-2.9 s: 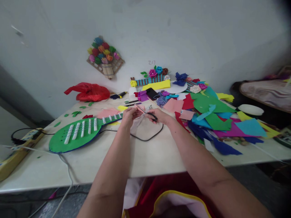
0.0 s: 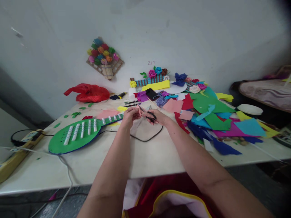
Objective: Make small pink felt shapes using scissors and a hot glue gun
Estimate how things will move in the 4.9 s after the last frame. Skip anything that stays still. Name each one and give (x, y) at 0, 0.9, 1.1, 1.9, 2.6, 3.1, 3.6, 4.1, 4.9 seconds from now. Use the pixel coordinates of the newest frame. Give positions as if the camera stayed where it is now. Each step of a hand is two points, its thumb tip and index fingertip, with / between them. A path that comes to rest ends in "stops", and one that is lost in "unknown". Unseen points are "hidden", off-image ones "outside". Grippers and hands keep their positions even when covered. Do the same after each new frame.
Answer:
black-handled scissors: (148, 115) (148, 114) (148, 114) (148, 114) (149, 113) (159, 106) (159, 109) (154, 109) (153, 102)
right hand: (143, 114)/(146, 117) (143, 113)/(146, 116) (142, 114)/(146, 116) (142, 117)/(144, 116) (143, 114)/(144, 116) (155, 104)/(156, 106) (155, 107)/(156, 109) (149, 111)/(152, 113) (148, 107)/(150, 102)

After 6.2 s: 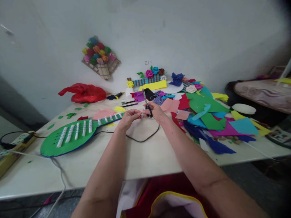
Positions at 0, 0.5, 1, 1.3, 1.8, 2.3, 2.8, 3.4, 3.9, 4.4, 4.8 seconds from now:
black-handled scissors: (147, 104) (148, 104) (147, 113) (147, 114) (147, 114) (146, 113) (146, 114) (147, 114) (153, 105) (148, 105) (155, 106)
small pink felt piece: (142, 113) (141, 111) (135, 109) (136, 111) stops
left hand: (142, 113)/(141, 113) (140, 111)/(139, 112) (136, 107)/(136, 109) (137, 108)/(136, 112) (137, 109)/(136, 111) stops
right hand: (142, 111)/(145, 106) (142, 110)/(144, 106) (143, 119)/(145, 117) (142, 119)/(144, 118) (141, 118)/(144, 118) (142, 116)/(146, 118) (142, 117)/(146, 118) (141, 118)/(144, 117) (151, 101)/(152, 107) (142, 109)/(144, 107) (157, 98)/(151, 106)

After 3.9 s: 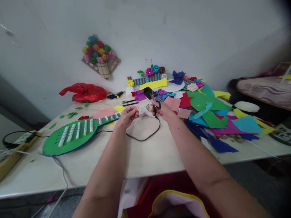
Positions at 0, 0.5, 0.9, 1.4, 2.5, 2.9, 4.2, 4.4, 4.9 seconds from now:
black-handled scissors: (153, 104) (148, 103) (155, 104) (146, 110) (143, 110) (142, 111) (147, 109) (146, 111) (145, 112)
right hand: (152, 99)/(152, 105) (142, 108)/(144, 106) (158, 97)/(151, 105) (141, 113)/(142, 112) (143, 117)/(143, 111) (142, 117)/(143, 110) (142, 112)/(144, 112) (142, 115)/(142, 114) (142, 117)/(143, 114)

